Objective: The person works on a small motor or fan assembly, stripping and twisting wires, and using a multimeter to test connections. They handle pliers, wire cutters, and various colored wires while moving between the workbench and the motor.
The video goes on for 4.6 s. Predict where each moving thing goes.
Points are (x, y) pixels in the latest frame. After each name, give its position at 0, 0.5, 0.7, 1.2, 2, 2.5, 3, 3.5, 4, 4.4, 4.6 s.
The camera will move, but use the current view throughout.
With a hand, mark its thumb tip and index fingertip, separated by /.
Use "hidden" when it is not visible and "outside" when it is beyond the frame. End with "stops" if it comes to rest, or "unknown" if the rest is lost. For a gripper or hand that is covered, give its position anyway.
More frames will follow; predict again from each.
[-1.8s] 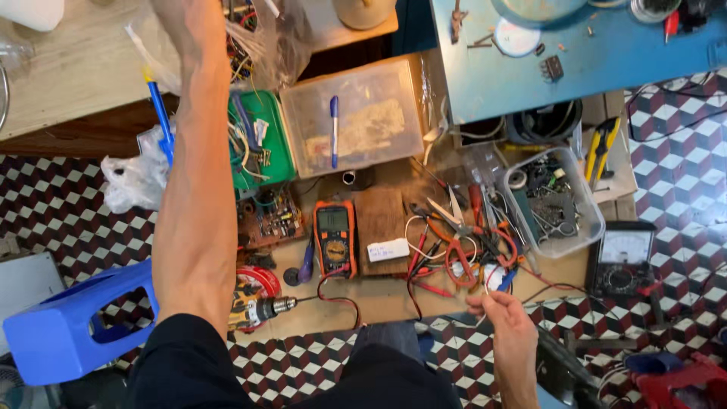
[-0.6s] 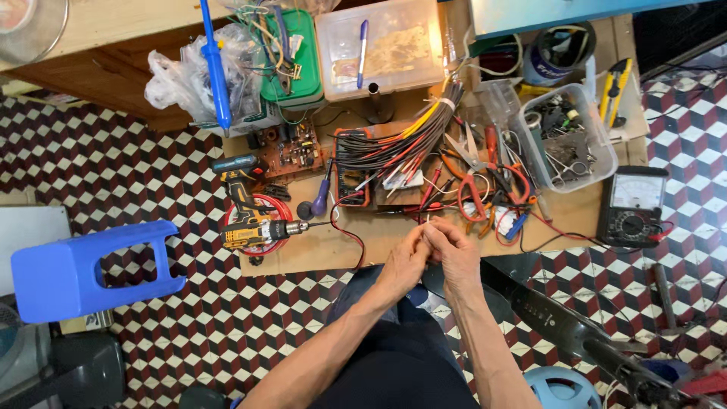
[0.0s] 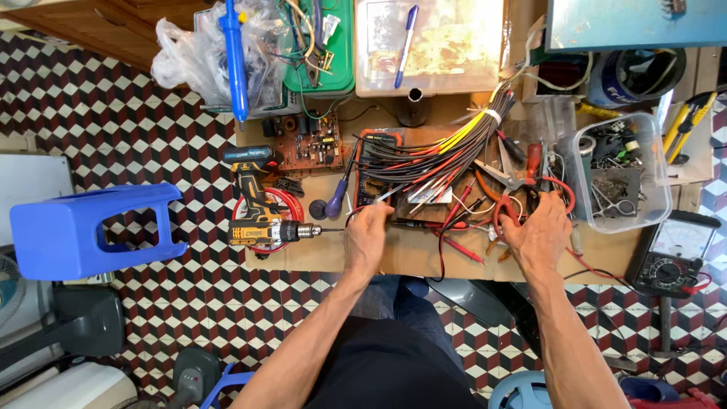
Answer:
bundle of colored heat-shrink tubing: (437, 159) (448, 158) (459, 154) (465, 152) (467, 158) (459, 171) (456, 167) (464, 174) (464, 175) (443, 183) (440, 189)
red-handled scissors: (525, 193) (518, 200) (518, 206) (522, 245) (528, 216) (575, 219) (598, 227) (540, 191) (530, 189) (540, 176) (519, 169)
thin white tubing piece: (386, 195) (419, 161) (441, 154) (452, 163) (450, 156) hidden hidden hidden hidden (419, 205) (409, 201)
left hand: (380, 207)/(387, 208) (421, 159)/(418, 151) (444, 153)/(433, 147) (459, 165)/(451, 165) (466, 160)/(461, 170) (449, 154)/(451, 170) (440, 164)/(443, 172) (455, 165)/(461, 180) (454, 175)/(467, 187) (424, 201)/(416, 196) (444, 204)/(442, 188)
right hand: (503, 219)/(543, 192) (521, 225)/(540, 203) (521, 232)/(541, 216) (495, 252)/(503, 260) (501, 229)/(508, 226) (539, 238)/(539, 230) (563, 251)/(574, 240) (530, 228)/(552, 224) (525, 217)/(542, 223) (529, 203)/(551, 203) (520, 195)/(532, 200)

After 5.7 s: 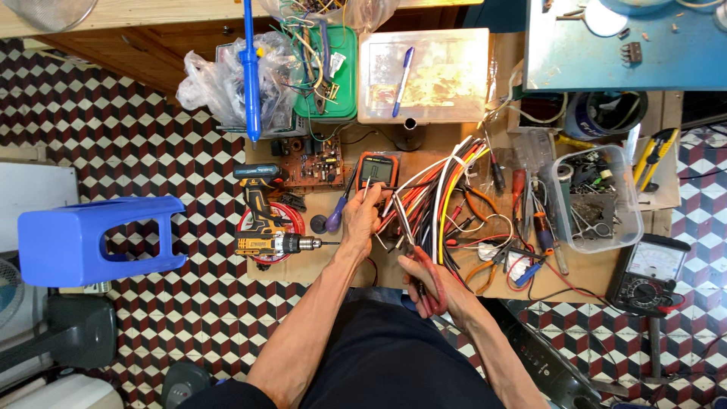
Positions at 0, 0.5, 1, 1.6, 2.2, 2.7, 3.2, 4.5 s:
red-handled scissors: (417, 254) (409, 251) (405, 248) (405, 246) (410, 258) (523, 221) (547, 222) (547, 222)
thin white tubing piece: (367, 187) (367, 193) (363, 196) (362, 197) (356, 184) (499, 248) outside outside
left hand: (375, 188)/(383, 188) (374, 193)/(384, 188) (372, 195)/(380, 193) (372, 195)/(378, 192) (360, 186)/(366, 188) (511, 258)/(510, 263) outside outside
right hand: (402, 255)/(406, 275) (397, 247)/(395, 268) (394, 245)/(395, 273) (397, 247)/(390, 251) (410, 261)/(413, 272) (532, 248)/(531, 241) outside outside

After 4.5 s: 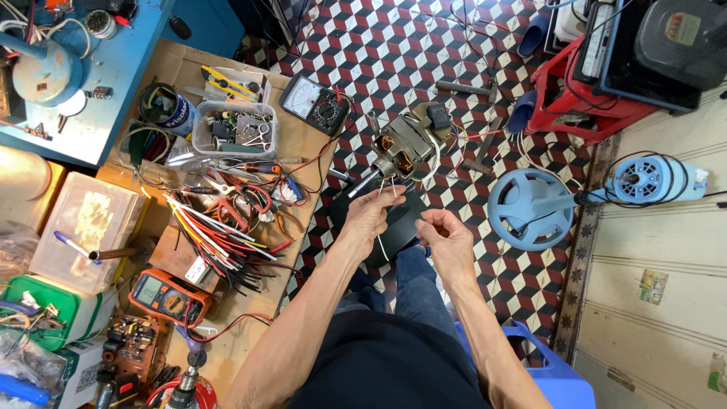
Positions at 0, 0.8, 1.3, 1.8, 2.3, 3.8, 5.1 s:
thin white tubing piece: (379, 241) (394, 240) (401, 244) (400, 245) (397, 245) (395, 255) (394, 255)
fan motor's colored lead wires: (395, 185) (416, 187) (418, 189) (416, 189) (415, 187) (416, 194) (412, 196)
left hand: (393, 193)/(400, 192) (414, 191)/(413, 194) (414, 191)/(415, 192) (411, 192)/(413, 192) (411, 192)/(411, 192) (413, 195)/(408, 207) (411, 201)/(417, 204)
right hand: (418, 223)/(419, 218) (433, 215)/(431, 211) (431, 213)/(429, 208) (429, 213)/(427, 207) (427, 212)/(427, 207) (417, 204)/(426, 199) (417, 211)/(415, 215)

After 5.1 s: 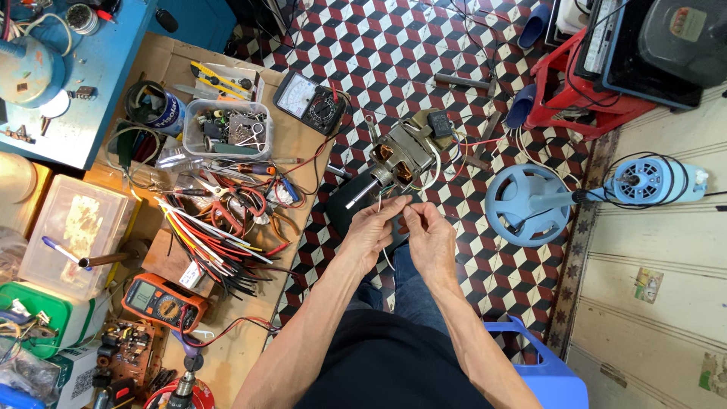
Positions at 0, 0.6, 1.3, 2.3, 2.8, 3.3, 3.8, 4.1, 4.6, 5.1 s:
thin white tubing piece: (385, 254) (379, 247) (371, 242) (371, 203) (372, 199) (377, 196) (373, 197) (373, 198) (377, 196) (383, 196)
left hand: (400, 199)/(407, 202) (391, 195)/(397, 196) (388, 189)/(394, 188) (397, 201)/(393, 194) (387, 193)/(393, 191) (392, 198)/(396, 193) (393, 202)/(395, 196) stops
right hand: (407, 210)/(406, 214) (403, 218)/(403, 221) (402, 211)/(397, 209) (396, 220)/(394, 223) (401, 201)/(400, 198) stops

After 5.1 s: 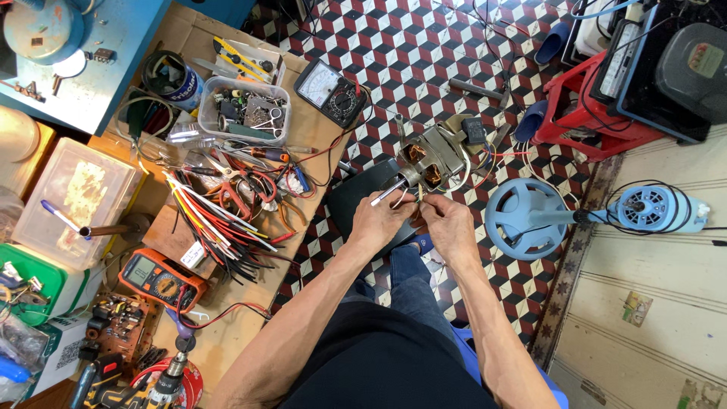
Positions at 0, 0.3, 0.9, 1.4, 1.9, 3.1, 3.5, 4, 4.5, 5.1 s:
left hand: (411, 207)/(412, 201) (412, 206)/(413, 207) (411, 197)/(408, 191) (414, 200)/(413, 198) (412, 202)/(412, 202) (410, 188)/(404, 188) (410, 189)/(412, 186) (411, 191)/(411, 189) (411, 192)/(411, 194) (408, 192)/(413, 183)
right hand: (423, 204)/(418, 201) (423, 204)/(418, 197) (425, 201)/(424, 194) (433, 196)/(429, 193) (434, 194)/(430, 194) (415, 207)/(416, 203) (421, 209)/(414, 201) (425, 203)/(420, 196) (420, 207)/(416, 200) (423, 200)/(417, 197)

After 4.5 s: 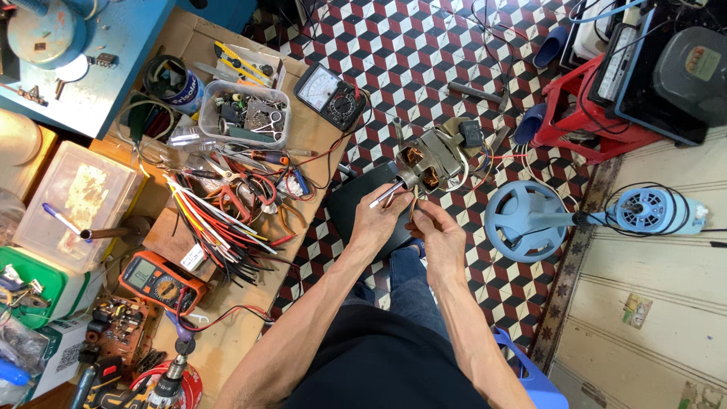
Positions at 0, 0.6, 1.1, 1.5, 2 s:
thin white tubing piece: (390, 198) (390, 196) (388, 198) (360, 218) (377, 205)
fan motor's colored lead wires: (415, 199) (413, 200) (412, 201) (400, 191) (409, 193)
left hand: (409, 198)/(410, 199) (407, 197)/(411, 189) (404, 195)/(409, 187) (360, 222)/(376, 221) (393, 200)/(393, 201)
right hand: (418, 212)/(414, 205) (421, 205)/(416, 202) (431, 207)/(421, 207) (431, 224)/(419, 223) (414, 207)/(407, 206)

